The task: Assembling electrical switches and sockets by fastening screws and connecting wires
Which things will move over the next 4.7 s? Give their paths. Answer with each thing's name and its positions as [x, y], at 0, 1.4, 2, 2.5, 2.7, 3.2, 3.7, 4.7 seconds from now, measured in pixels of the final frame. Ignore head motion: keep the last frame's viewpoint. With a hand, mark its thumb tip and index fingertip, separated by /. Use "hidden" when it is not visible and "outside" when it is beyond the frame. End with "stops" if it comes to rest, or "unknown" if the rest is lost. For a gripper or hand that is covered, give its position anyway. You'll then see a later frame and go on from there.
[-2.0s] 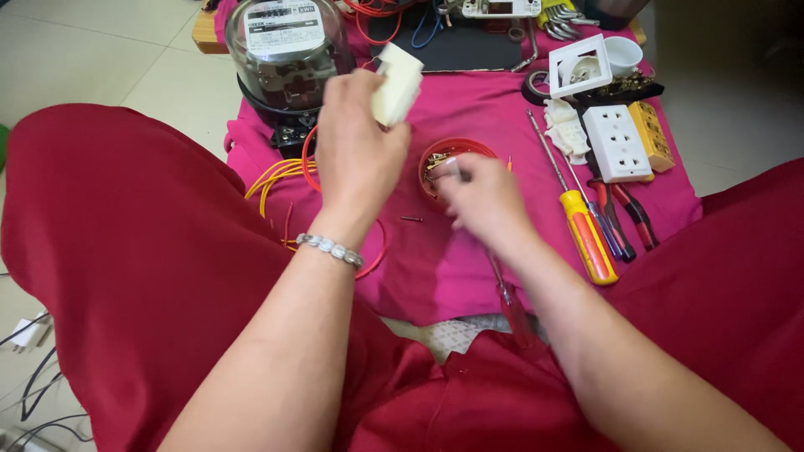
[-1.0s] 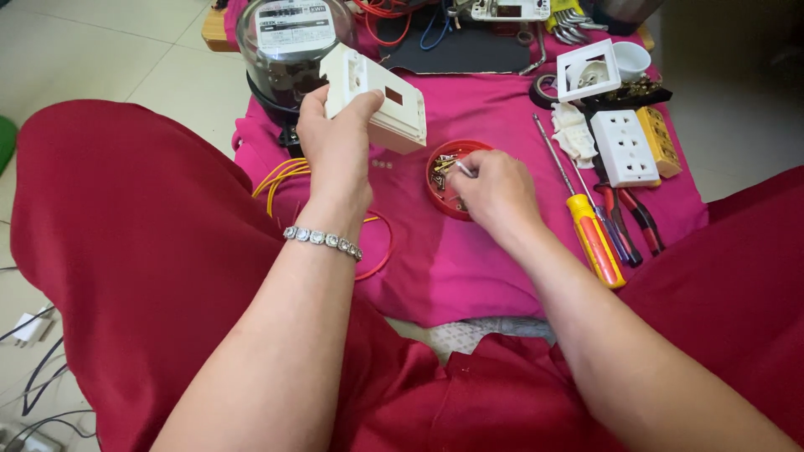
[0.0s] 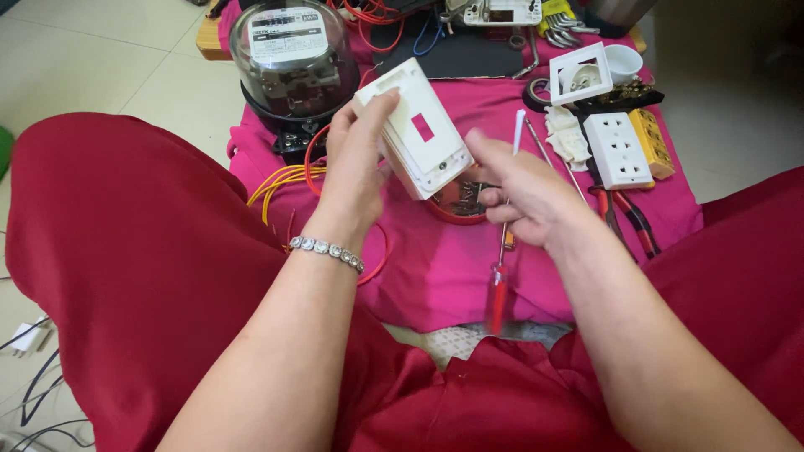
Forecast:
cream open mounting box: [402, 138] [397, 89] [336, 84] [338, 85] [344, 82] [350, 80] [349, 79] [367, 57]
white faceplate with rectangular slot: [418, 124] [372, 67] [356, 72] [354, 76] [365, 77] [372, 78] [372, 80] [395, 75]
red-handled screwdriver: [505, 239] [501, 207] [493, 189] [482, 216] stops
left hand: [405, 84]/[369, 93] [366, 72]/[398, 75] [361, 75]/[349, 76] [385, 86]/[347, 91] [395, 88]/[354, 90] [401, 98]/[359, 93] [403, 100]/[362, 92] [408, 107]/[373, 64]
right hand: [469, 131]/[465, 144] [458, 163]/[448, 168] [485, 202]/[483, 169] [482, 235]/[474, 195] [483, 233]/[473, 197] [485, 233]/[472, 196] [497, 221]/[470, 194] [502, 213]/[472, 196]

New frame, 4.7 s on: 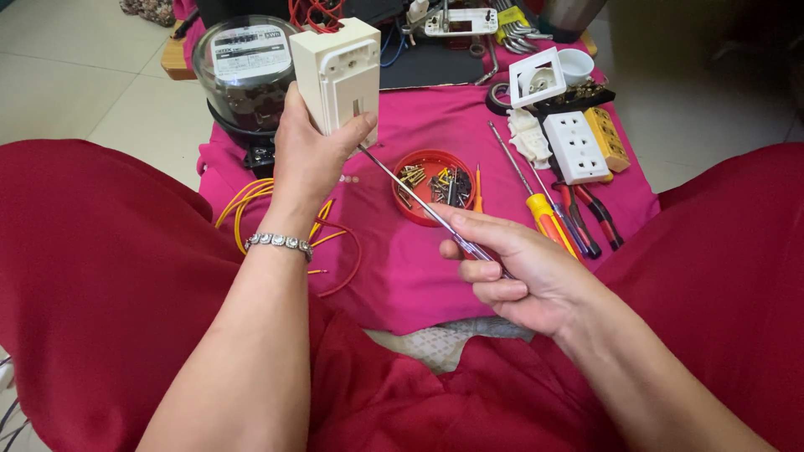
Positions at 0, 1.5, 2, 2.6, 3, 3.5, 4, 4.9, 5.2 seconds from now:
cream open mounting box: [322, 78] [327, 84] [324, 82] [327, 83] [362, 91] [380, 95] [386, 102] [356, 97] [360, 102]
white faceplate with rectangular slot: [350, 93] [355, 94] [354, 94] [359, 94] [390, 106] [405, 109] [409, 114] [384, 104] [390, 109]
red-handled screwdriver: [446, 226] [456, 217] [441, 200] [466, 215] [460, 238] [468, 247] [454, 228] [460, 191] [456, 184]
left hand: [366, 123]/[329, 84] [377, 123]/[328, 109] [370, 121]/[319, 105] [379, 126]/[328, 106] [400, 140]/[351, 114] [420, 146]/[365, 120] [423, 150]/[370, 128] [407, 135]/[358, 127] [413, 136]/[362, 132]
right hand: [460, 220]/[433, 205] [452, 237]/[433, 198] [474, 233]/[446, 202] [478, 214]/[472, 240] [468, 239]/[451, 260] [458, 234]/[452, 246] [464, 234]/[455, 236] [463, 198]/[460, 199] [465, 188]/[461, 194]

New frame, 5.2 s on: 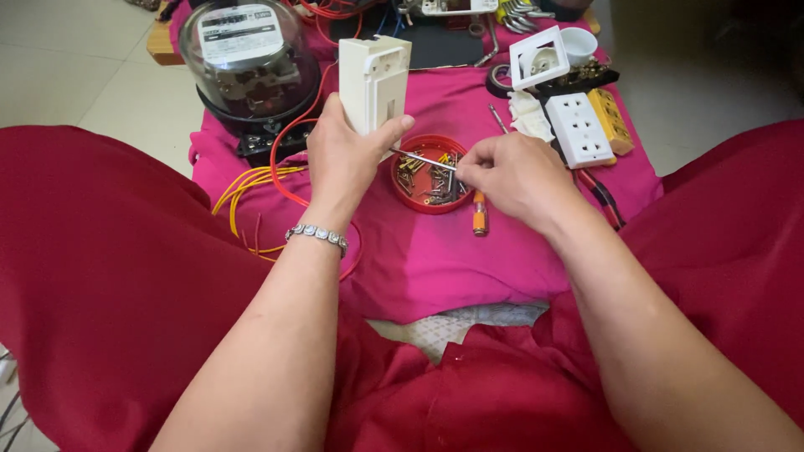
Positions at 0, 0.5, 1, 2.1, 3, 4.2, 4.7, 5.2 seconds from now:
cream open mounting box: [359, 85] [360, 88] [358, 89] [370, 92] [387, 93] [339, 105] [389, 108] [392, 112]
white faceplate with rectangular slot: [389, 93] [386, 97] [385, 95] [397, 97] [414, 96] [355, 99] [388, 103] [414, 106]
red-handled screwdriver: [457, 169] [459, 169] [462, 178] [457, 174] [474, 184] [480, 176] [490, 176] [490, 175]
left hand: [414, 121]/[361, 117] [417, 116]/[365, 118] [416, 110]/[363, 117] [424, 121]/[370, 124] [450, 117]/[395, 125] [385, 83]/[356, 114] [410, 91]/[393, 121] [441, 108]/[390, 121]
right hand: [467, 174]/[462, 181] [467, 176]/[455, 178] [469, 186]/[463, 187] [465, 182]/[460, 181] [426, 164]/[429, 154] [446, 173]/[448, 177] [449, 127]/[455, 136] [439, 141]/[454, 140]

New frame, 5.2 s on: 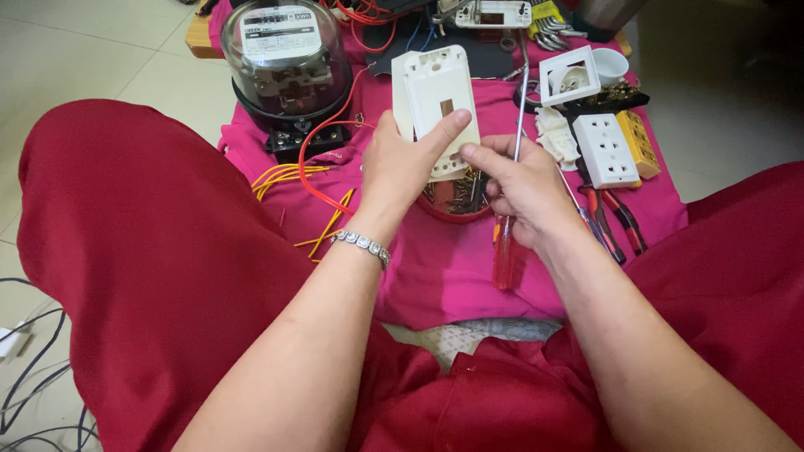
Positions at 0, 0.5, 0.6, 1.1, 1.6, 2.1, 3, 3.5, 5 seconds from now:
cream open mounting box: [421, 113] [416, 106] [415, 101] [420, 105] [415, 105] [449, 95] [600, 38] [574, 56] [524, 61]
white faceplate with rectangular slot: [443, 109] [503, 83] [506, 85] [469, 101] [560, 80] [557, 70] [546, 65] stops
red-handled screwdriver: [514, 182] [536, 180] [538, 180] [527, 181] [590, 150] [599, 108] [634, 108] [642, 102] [619, 78]
left hand: [473, 112]/[416, 122] [358, 82]/[420, 125] [358, 78]/[424, 119] [397, 89]/[410, 97] [416, 106]/[418, 111] [442, 94]/[441, 105] [496, 57]/[478, 91] [535, 55]/[510, 97] [508, 91]/[482, 97]
right hand: [466, 145]/[480, 145] [523, 120]/[526, 120] [527, 121]/[529, 122] [495, 130]/[505, 134] [571, 103]/[585, 106] [581, 69]/[587, 70] [622, 46]/[615, 70] [611, 57]/[616, 69] outside/[585, 42]

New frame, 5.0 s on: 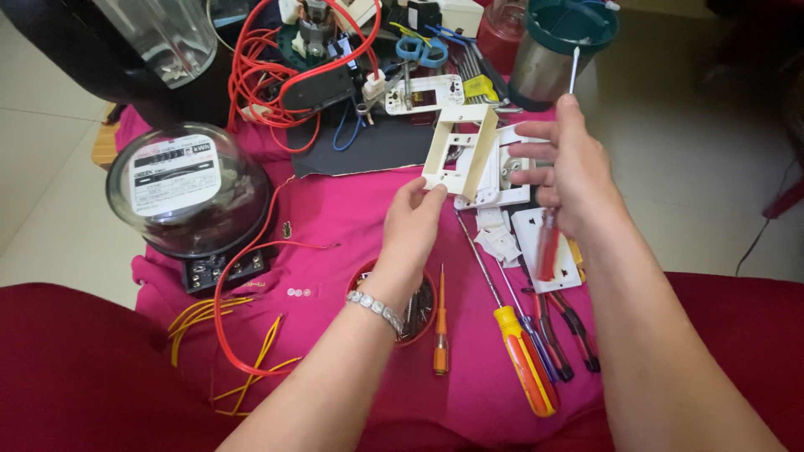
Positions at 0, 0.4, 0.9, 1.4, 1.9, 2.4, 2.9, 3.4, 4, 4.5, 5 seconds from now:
cream open mounting box: [460, 152] [434, 142] stops
red-handled screwdriver: [559, 176] [450, 157] [330, 167] [332, 161] [329, 163] [332, 164] [315, 152] [309, 142] [286, 139] [294, 142] [313, 153]
black module with yellow and blue wires: [425, 18] [425, 18] [425, 18] [414, 12] [411, 13] [404, 32] [416, 65] [421, 138] [344, 187] [328, 218] [331, 220]
left hand: [444, 189]/[423, 184] [458, 179]/[456, 185] [348, 181]/[348, 188] [349, 156]/[349, 164] [348, 155]/[347, 163] [351, 159]/[350, 162] [334, 169]/[323, 161] [315, 170]/[304, 161] [288, 154]/[293, 158] [302, 158]/[302, 166] [322, 168]/[320, 165]
right hand: [571, 97]/[521, 130] [448, 120]/[430, 126] [488, 78]/[489, 75] [438, 50]/[452, 42] [438, 34]/[447, 43] [443, 75]/[454, 66] [402, 102]/[403, 127] [435, 208]/[423, 224] [311, 248]/[297, 256] [277, 276]/[273, 297] [353, 189]/[363, 205]

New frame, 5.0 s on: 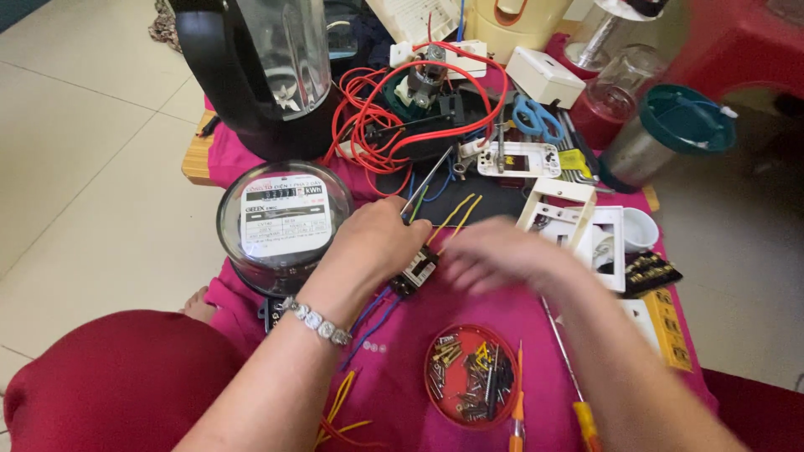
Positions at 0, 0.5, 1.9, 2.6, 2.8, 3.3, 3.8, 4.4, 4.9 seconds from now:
red-handled screwdriver: [408, 207] [408, 211] [409, 207] [398, 195] [399, 196] [403, 193] [407, 189] [404, 197] hidden
white box with blue wires: [465, 59] [462, 71] [483, 57] [519, 218] [462, 225] [421, 218] [431, 210] stops
white box with slotted cover: [545, 77] [545, 77] [545, 77] [545, 77] [545, 77] [545, 77] [545, 77] [537, 71] [576, 61]
left hand: [420, 226]/[408, 216] [423, 226]/[404, 215] [425, 229]/[402, 228] [393, 212]/[397, 209] [395, 211]/[402, 206] [428, 230]/[390, 189] [425, 235]/[393, 189] [426, 239]/[392, 198] [431, 242]/[394, 196]
right hand: [443, 249]/[443, 263] [493, 96]/[496, 70] [483, 85]/[495, 67] [518, 272]/[532, 250] [466, 276]/[473, 257] [507, 211]/[501, 197] [541, 110]/[582, 87] [527, 93]/[577, 100] [578, 92]/[633, 60]

